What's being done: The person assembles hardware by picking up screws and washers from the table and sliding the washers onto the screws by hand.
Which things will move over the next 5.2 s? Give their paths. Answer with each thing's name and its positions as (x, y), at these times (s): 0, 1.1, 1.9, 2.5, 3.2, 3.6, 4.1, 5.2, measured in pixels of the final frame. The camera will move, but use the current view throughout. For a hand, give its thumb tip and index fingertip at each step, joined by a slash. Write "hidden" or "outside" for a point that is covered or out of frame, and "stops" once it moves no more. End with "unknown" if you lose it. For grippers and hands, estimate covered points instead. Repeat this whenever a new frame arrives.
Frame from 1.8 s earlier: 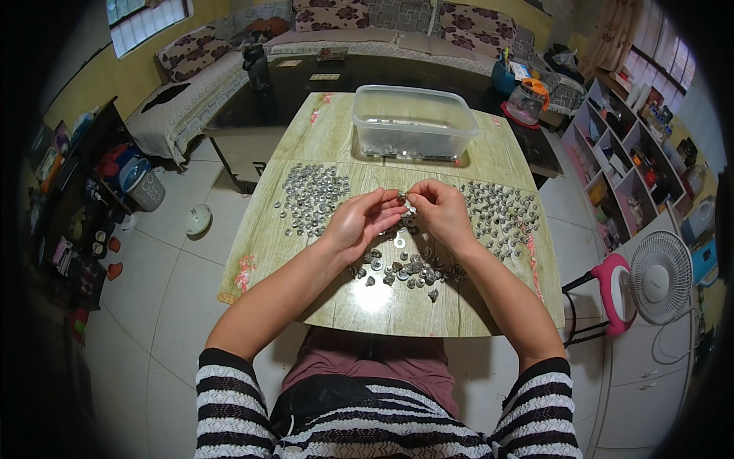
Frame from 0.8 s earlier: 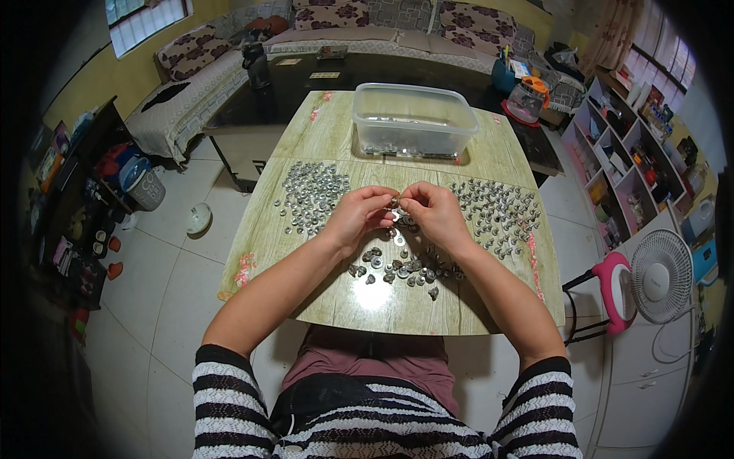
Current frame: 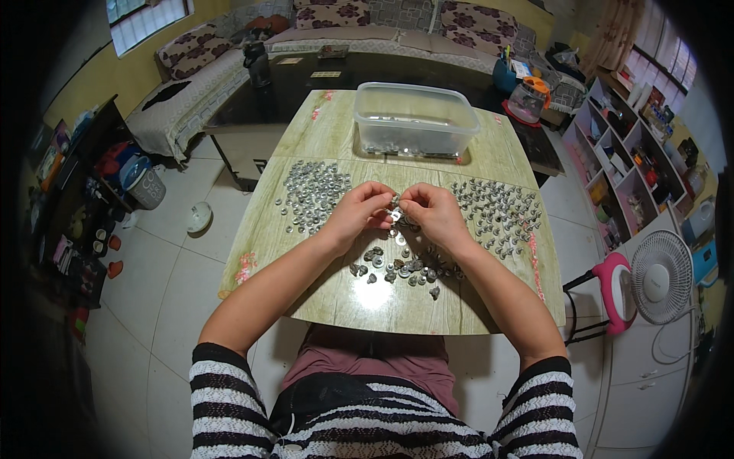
small silver screw: (397, 201) hidden (450, 221) (521, 268) (523, 259) (521, 252) (522, 244) hidden
small silver nut: (392, 200) (338, 197) (287, 222) hidden hidden hidden hidden hidden
left hand: (387, 187)/(390, 199) (337, 199)/(335, 199) (282, 227)/(283, 220) (314, 225)/(318, 216) (335, 230)/(339, 221) (334, 231)/(339, 222) (340, 232)/(344, 223) (399, 217)/(401, 205)
right hand: (400, 203)/(402, 203) (417, 198)/(414, 197) (463, 220)/(464, 218) (527, 269)/(531, 269) (528, 264)/(531, 265) (526, 255)/(530, 253) (530, 241)/(533, 239) (404, 206)/(405, 207)

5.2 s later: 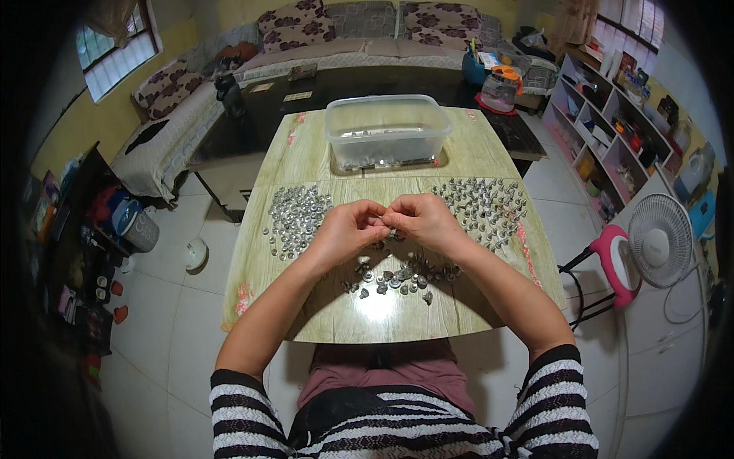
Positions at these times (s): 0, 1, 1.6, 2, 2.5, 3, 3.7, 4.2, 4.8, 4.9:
small silver nut: hidden (375, 214) (382, 216) (391, 223) (383, 225) (377, 219) stops
flat metal washer: hidden (378, 214) (385, 216) (394, 224) (386, 226) (379, 219) stops
left hand: (384, 230)/(385, 217) (376, 219)/(374, 209) (379, 219)/(381, 212) (386, 229)/(388, 221) (378, 229)/(379, 222) (372, 221)/(371, 224) (368, 214)/(371, 223) (355, 205)/(371, 219) (368, 214)/(371, 219) (367, 211)/(370, 219)

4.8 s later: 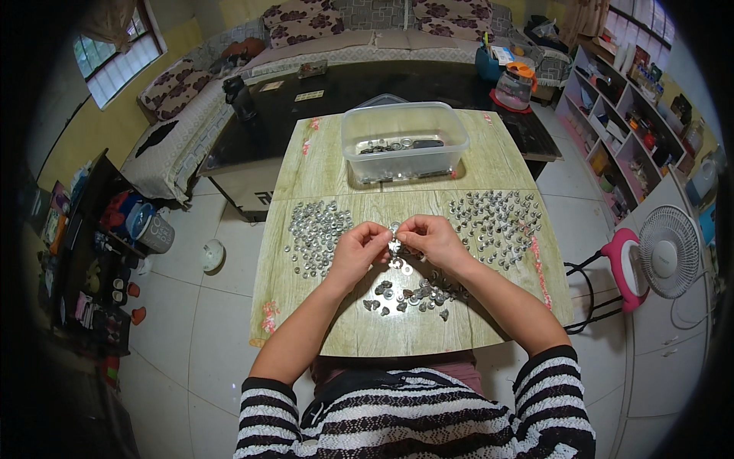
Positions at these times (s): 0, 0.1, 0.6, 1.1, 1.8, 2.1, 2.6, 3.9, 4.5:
small silver screw: (393, 234) (394, 234) (393, 234) (392, 236) (391, 237) (391, 237) (392, 236) (395, 236) (420, 226)
small silver nut: (390, 234) (389, 233) (389, 233) (388, 234) (386, 236) (386, 236) (389, 235) (392, 235) (366, 218)
left hand: (386, 231)/(389, 235) (386, 228)/(388, 234) (383, 226)/(388, 236) (381, 224)/(388, 237) (383, 229)/(387, 242) (384, 228)/(387, 242) (387, 232)/(387, 246) (390, 237)/(387, 237) (364, 220)/(362, 216)
right hand: (398, 236)/(398, 236) (398, 236)/(398, 238) (396, 236)/(396, 237) (396, 237)/(396, 238) (395, 239)/(395, 239) (395, 239)/(395, 239) (396, 240)/(396, 240) (398, 239)/(398, 240) (424, 225)/(424, 227)

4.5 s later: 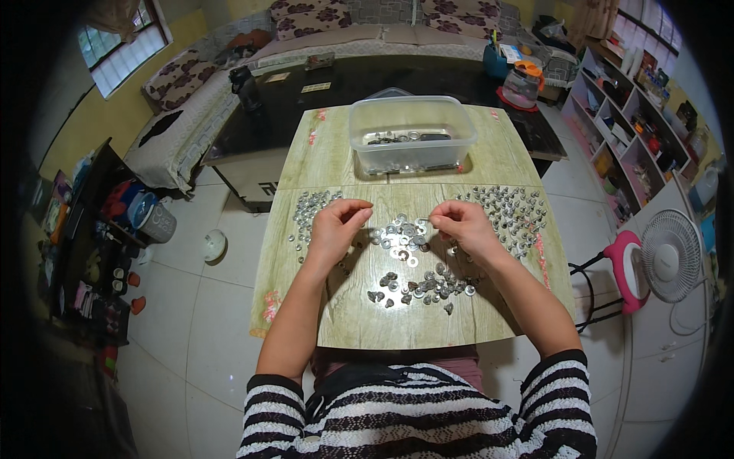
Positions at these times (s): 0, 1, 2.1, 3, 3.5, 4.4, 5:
small silver screw: (425, 219) (493, 240) (523, 274) (490, 267) (490, 267) hidden hidden
small silver nut: (372, 209) (364, 227) hidden hidden hidden hidden hidden
left hand: (369, 211)/(368, 207) (361, 229)/(361, 222) (361, 228)/(359, 223) (368, 227)/(369, 221) (392, 239)/(396, 231) (397, 236)/(403, 227) (399, 239)/(404, 234)
right hand: (430, 217)/(429, 220) (497, 241)/(497, 240) (527, 279)/(532, 278) (500, 281)/(502, 275) (474, 263)/(477, 256) (412, 236)/(413, 228) (417, 235)/(416, 229)

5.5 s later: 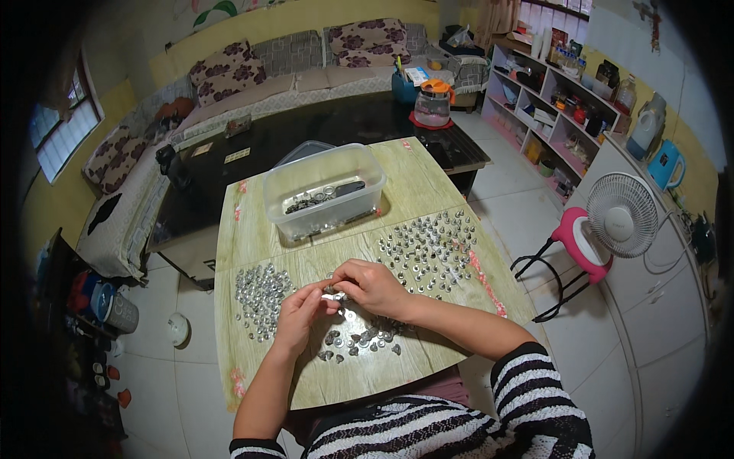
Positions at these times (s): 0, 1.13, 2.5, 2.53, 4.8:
left hand: (316, 287)/(332, 286) (317, 290)/(321, 293) (320, 289)/(326, 302) (320, 287)/(328, 298) (322, 285)/(331, 285)

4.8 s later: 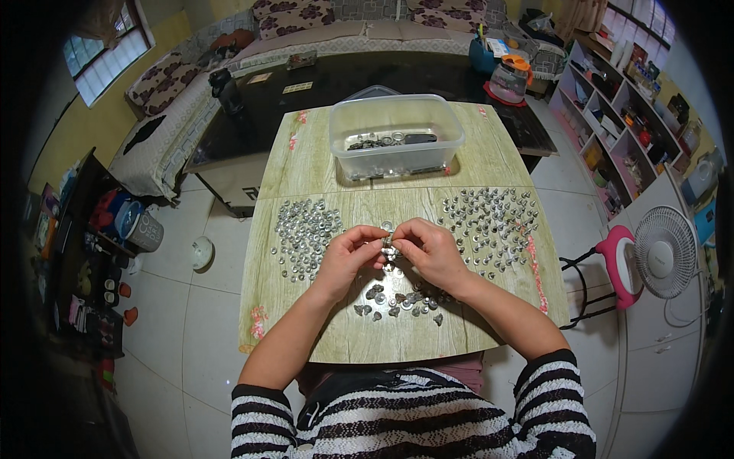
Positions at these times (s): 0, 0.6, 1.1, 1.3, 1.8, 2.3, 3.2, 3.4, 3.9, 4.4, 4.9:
small silver screw: (389, 240) (391, 240) (388, 241) (391, 242) hidden hidden (483, 292) (485, 292) (488, 296) (482, 288) (480, 279)
small silver nut: (384, 240) (386, 240) (384, 240) (387, 240) (380, 231) (381, 231) (325, 266) (320, 277) stops
left hand: (377, 234)/(385, 236) (381, 235)/(385, 238) (381, 241)/(387, 240) (382, 239)/(385, 242) (374, 231)/(380, 235) (376, 233)/(379, 233) (321, 272)/(319, 264) (316, 282)/(314, 273) (313, 279)/(314, 270) unknown

